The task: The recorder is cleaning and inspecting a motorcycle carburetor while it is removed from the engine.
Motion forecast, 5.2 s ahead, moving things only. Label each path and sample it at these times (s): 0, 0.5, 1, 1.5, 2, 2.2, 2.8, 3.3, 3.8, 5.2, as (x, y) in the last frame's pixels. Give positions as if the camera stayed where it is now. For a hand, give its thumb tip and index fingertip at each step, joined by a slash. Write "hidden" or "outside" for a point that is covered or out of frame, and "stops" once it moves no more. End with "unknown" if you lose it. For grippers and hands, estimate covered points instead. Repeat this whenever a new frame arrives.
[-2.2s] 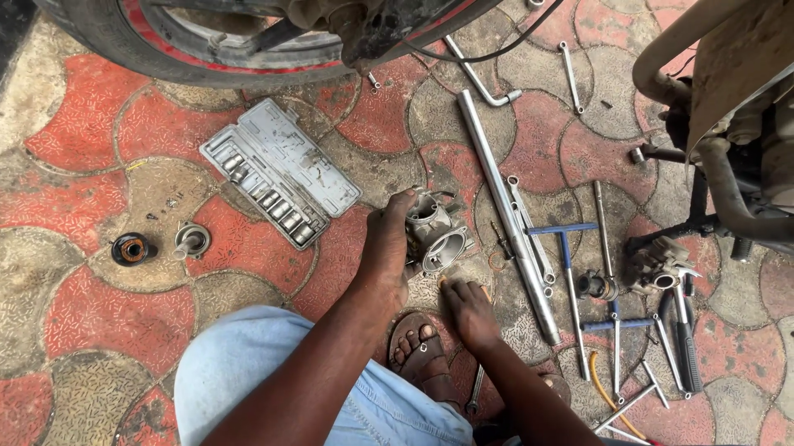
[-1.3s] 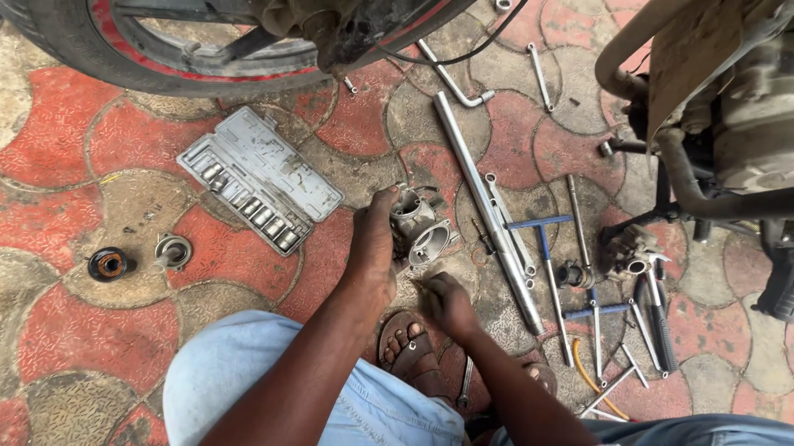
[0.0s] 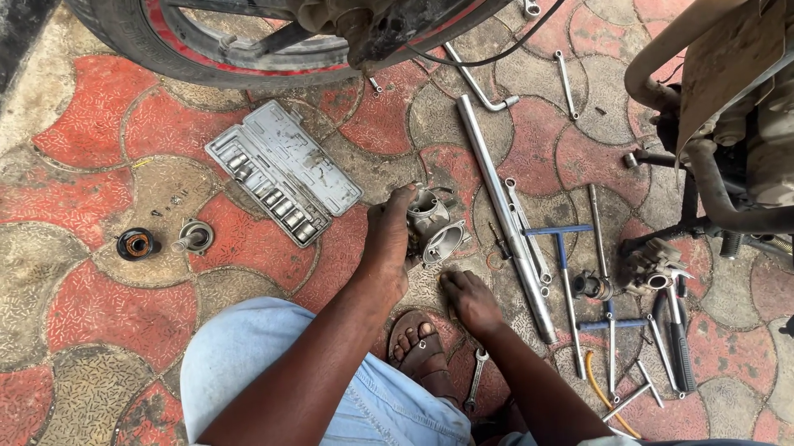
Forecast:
left hand: (409, 193)/(399, 207) (417, 202)/(425, 219) (417, 200)/(415, 211) (417, 201)/(411, 210) (419, 203)/(410, 211) (417, 204)/(410, 213) (414, 204)/(404, 213) (413, 203)/(401, 213) (415, 202)/(407, 212) (413, 204)/(412, 217)
right hand: (455, 289)/(446, 274) (442, 299)/(441, 299) (432, 298)/(431, 292) (452, 298)/(450, 281) (454, 294)/(454, 279) (454, 298)/(450, 282) (452, 292)/(453, 278) (456, 293)/(453, 277) (454, 289)/(447, 283) (448, 300)/(449, 279)

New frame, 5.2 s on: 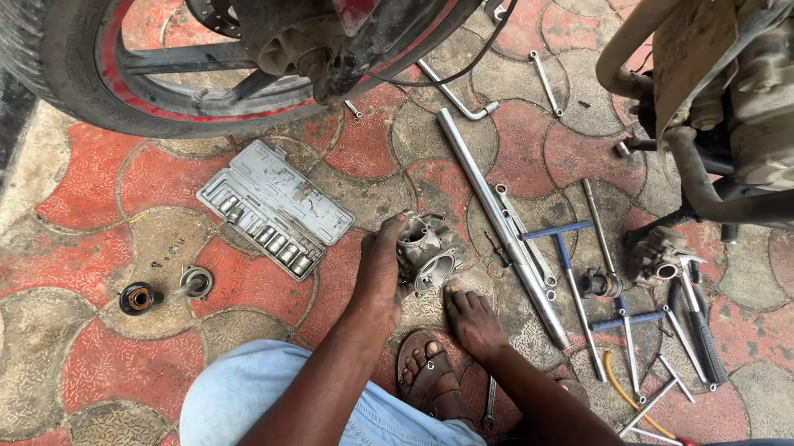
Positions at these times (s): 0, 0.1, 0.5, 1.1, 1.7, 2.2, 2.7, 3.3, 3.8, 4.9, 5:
grey metal carburetor body: (426, 253) (422, 253) (419, 249) (417, 249) (418, 269) (426, 255) (422, 250) (423, 262) (428, 262) (433, 254) (427, 262)
left hand: (399, 221)/(403, 232) (397, 221)/(406, 232) (393, 221)/(396, 229) (391, 221)/(387, 232) (391, 221)/(413, 228) (401, 219)/(398, 227) (394, 228)/(408, 235) (400, 228)/(407, 235) (401, 228)/(416, 243) stops
right hand: (455, 308)/(455, 286) (449, 312)/(447, 287) (445, 319)/(457, 282) (442, 336)/(438, 300) (438, 333)/(445, 293) (434, 321)/(446, 286) (429, 332)/(441, 295) (426, 304)/(448, 276) (457, 313)/(454, 280) (444, 316)/(460, 279) (438, 327)/(446, 287)

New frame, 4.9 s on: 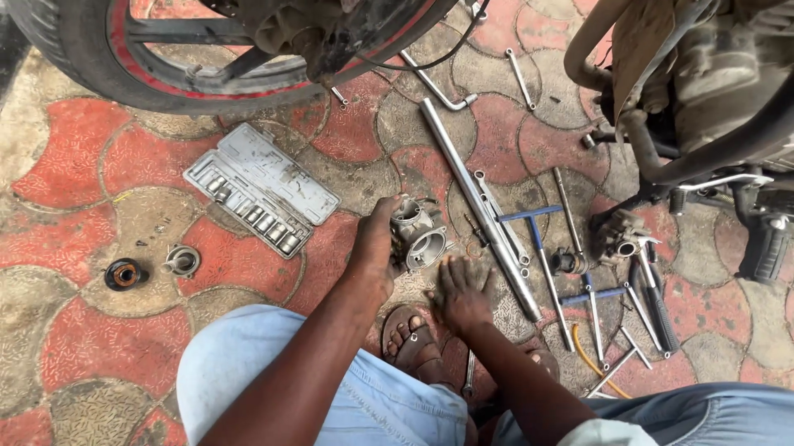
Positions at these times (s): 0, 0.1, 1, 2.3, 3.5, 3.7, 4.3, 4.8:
grey metal carburetor body: (417, 232) (411, 239) (412, 238) (372, 204) (372, 220) (383, 224) (390, 223) (396, 237)
small orange-brown piece of sandpaper: hidden (421, 281) (449, 259) (397, 265) (429, 251) (395, 242) (390, 246) hidden
left hand: (391, 204)/(401, 222) (390, 201)/(399, 219) (392, 206)/(404, 220) (350, 188)/(320, 182) (330, 198)/(356, 202) (350, 202)/(381, 213) (358, 200)/(363, 214) (375, 205)/(374, 215)
right hand: (424, 297)/(439, 263) (418, 308)/(426, 272) (457, 261)/(461, 264) (412, 272)/(417, 277) (423, 259)/(427, 253) (413, 252)/(416, 245) (400, 271)/(401, 241) (398, 279)/(399, 262)

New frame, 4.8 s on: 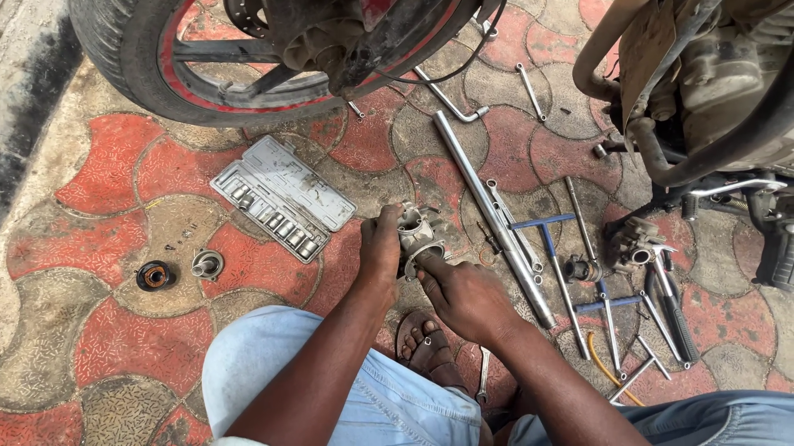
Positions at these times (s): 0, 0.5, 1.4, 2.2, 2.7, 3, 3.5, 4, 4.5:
grey metal carburetor body: (418, 239) (414, 242) (413, 251) (419, 252) (416, 244) (421, 248) (420, 246) (422, 251) (425, 254)
left hand: (397, 208)/(396, 219) (399, 209)/(397, 218) (399, 213)/(394, 225) (412, 218)/(387, 222) (404, 212)/(395, 224) (406, 210)/(401, 219) (398, 210)/(397, 222) (407, 216)/(398, 228) (411, 222)/(401, 234)
right hand: (421, 278)/(421, 262) (425, 311)/(420, 267) (413, 319)/(415, 267) (442, 318)/(428, 270) (412, 331)/(415, 259) (418, 301)/(419, 265) (458, 287)/(452, 267) (417, 278)/(416, 264) (422, 281)/(423, 271)

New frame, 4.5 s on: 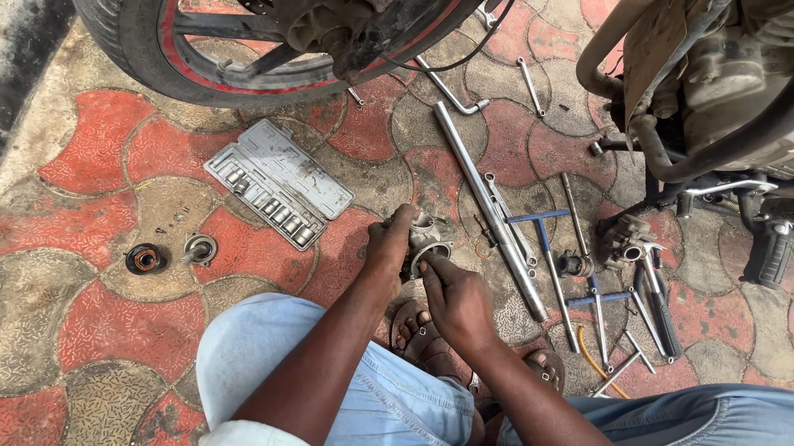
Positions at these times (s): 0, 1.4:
grey metal carburetor body: (427, 243) (428, 259)
right hand: (426, 271)/(426, 260) (455, 302)/(432, 262)

